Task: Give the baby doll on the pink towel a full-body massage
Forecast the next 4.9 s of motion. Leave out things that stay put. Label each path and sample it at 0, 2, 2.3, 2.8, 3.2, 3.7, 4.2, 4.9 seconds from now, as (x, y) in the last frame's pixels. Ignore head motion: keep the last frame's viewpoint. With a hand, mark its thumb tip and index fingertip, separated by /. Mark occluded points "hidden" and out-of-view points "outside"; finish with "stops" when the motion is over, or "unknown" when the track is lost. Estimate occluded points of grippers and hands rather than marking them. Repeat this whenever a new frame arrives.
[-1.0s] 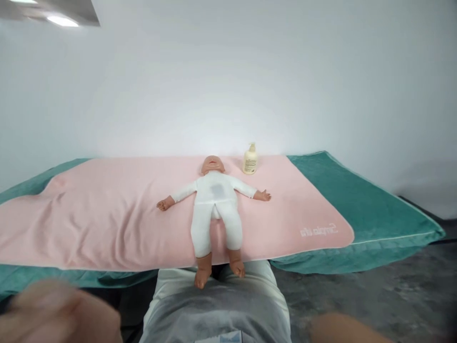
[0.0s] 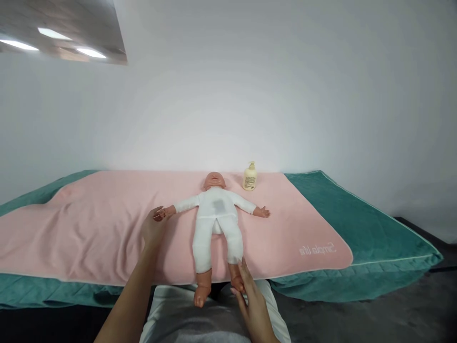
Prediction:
left hand: (169, 213)/(163, 207) (165, 206)/(162, 204) (184, 196)/(182, 190) (207, 210)/(209, 202) (169, 210)/(166, 206) (165, 217)/(163, 218) (198, 206)/(196, 202) (180, 204)/(178, 198)
right hand: (238, 285)/(241, 262) (243, 275)/(246, 255) (244, 243)/(246, 225) (231, 217)/(234, 205) (248, 253)/(246, 237) (242, 283)/(237, 268) (234, 237)/(229, 224) (241, 252)/(236, 236)

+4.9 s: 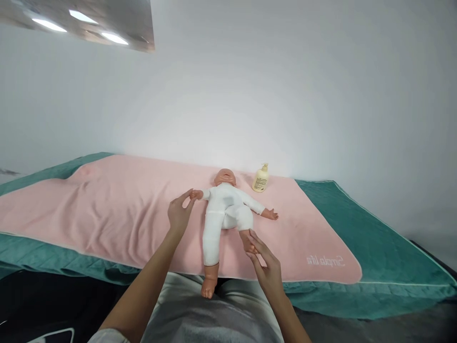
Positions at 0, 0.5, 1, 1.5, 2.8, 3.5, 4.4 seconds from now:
left hand: (193, 197)/(192, 190) (181, 203)/(178, 198) (204, 191)/(200, 182) (216, 201)/(216, 193) (201, 190)/(200, 185) (200, 194)/(198, 187) (186, 199)/(175, 189)
right hand: (251, 252)/(249, 235) (253, 278)/(250, 263) (252, 243)/(250, 229) (248, 226)/(248, 213) (253, 248)/(251, 234) (256, 243)/(254, 230) (261, 261)/(258, 248)

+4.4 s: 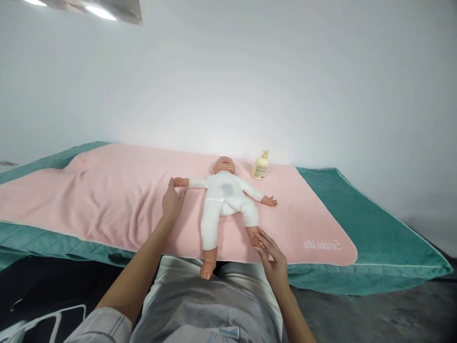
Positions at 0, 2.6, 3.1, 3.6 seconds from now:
left hand: (184, 187)/(172, 177) (194, 183)/(192, 178) unknown
right hand: (259, 246)/(256, 233) (259, 226)/(259, 213) unknown

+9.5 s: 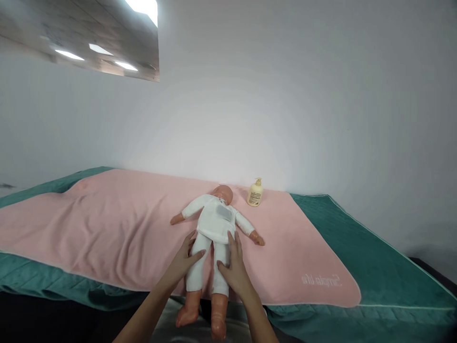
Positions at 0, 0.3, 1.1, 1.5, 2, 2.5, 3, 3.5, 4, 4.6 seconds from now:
left hand: (201, 246)/(197, 228) (210, 239)/(215, 233) (214, 227)/(215, 230) (213, 228)/(217, 225) (213, 227)/(217, 224) (214, 213)/(214, 219) (216, 211)/(216, 212) (215, 211)/(216, 210) (215, 211)/(216, 207) (206, 217)/(210, 216)
right hand: (223, 260)/(229, 232) (221, 243)/(218, 235) (222, 229)/(217, 231) (221, 229)/(218, 226) (220, 231)/(218, 226) (225, 222)/(220, 221) (221, 210)/(217, 213) (219, 210)/(216, 210) (219, 211)/(217, 206) (230, 220)/(223, 216)

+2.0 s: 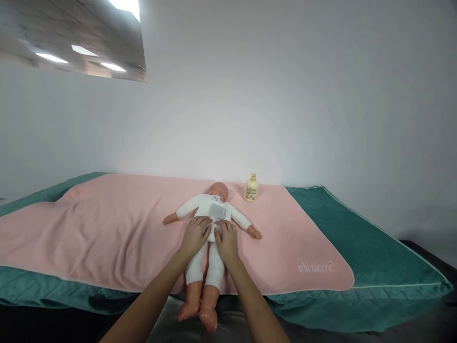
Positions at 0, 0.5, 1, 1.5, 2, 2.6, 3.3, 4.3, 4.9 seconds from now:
left hand: (210, 224)/(213, 221) (210, 210)/(210, 216) (212, 208)/(213, 210) (211, 208)/(212, 208) (211, 209)/(213, 205) (202, 215)/(207, 214) (204, 223)/(208, 229) (209, 219)/(210, 221) (212, 203)/(215, 205)
right hand: (217, 228)/(215, 222) (221, 218)/(217, 218) (217, 207)/(213, 210) (216, 207)/(212, 208) (215, 208)/(213, 204) (225, 216)/(219, 213) (219, 225)/(212, 228) (220, 222)/(215, 223) (221, 208)/(218, 206)

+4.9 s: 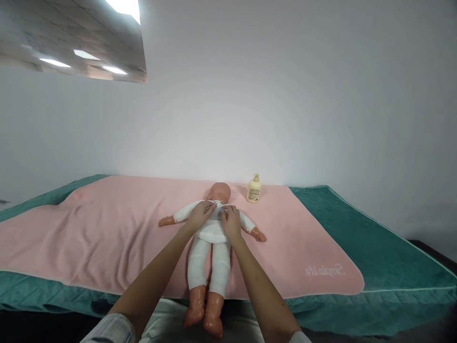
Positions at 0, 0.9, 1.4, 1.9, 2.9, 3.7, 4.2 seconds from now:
left hand: (215, 205)/(217, 207) (214, 211)/(216, 210) (214, 212)/(217, 208) (209, 221)/(213, 223) (213, 226)/(213, 234) (213, 226)/(215, 224) (213, 215)/(217, 214)
right hand: (224, 211)/(221, 209) (220, 212)/(216, 210) (219, 212)/(216, 208) (226, 226)/(219, 226) (221, 226)/(217, 234) (222, 222)/(218, 227) (223, 211)/(218, 213)

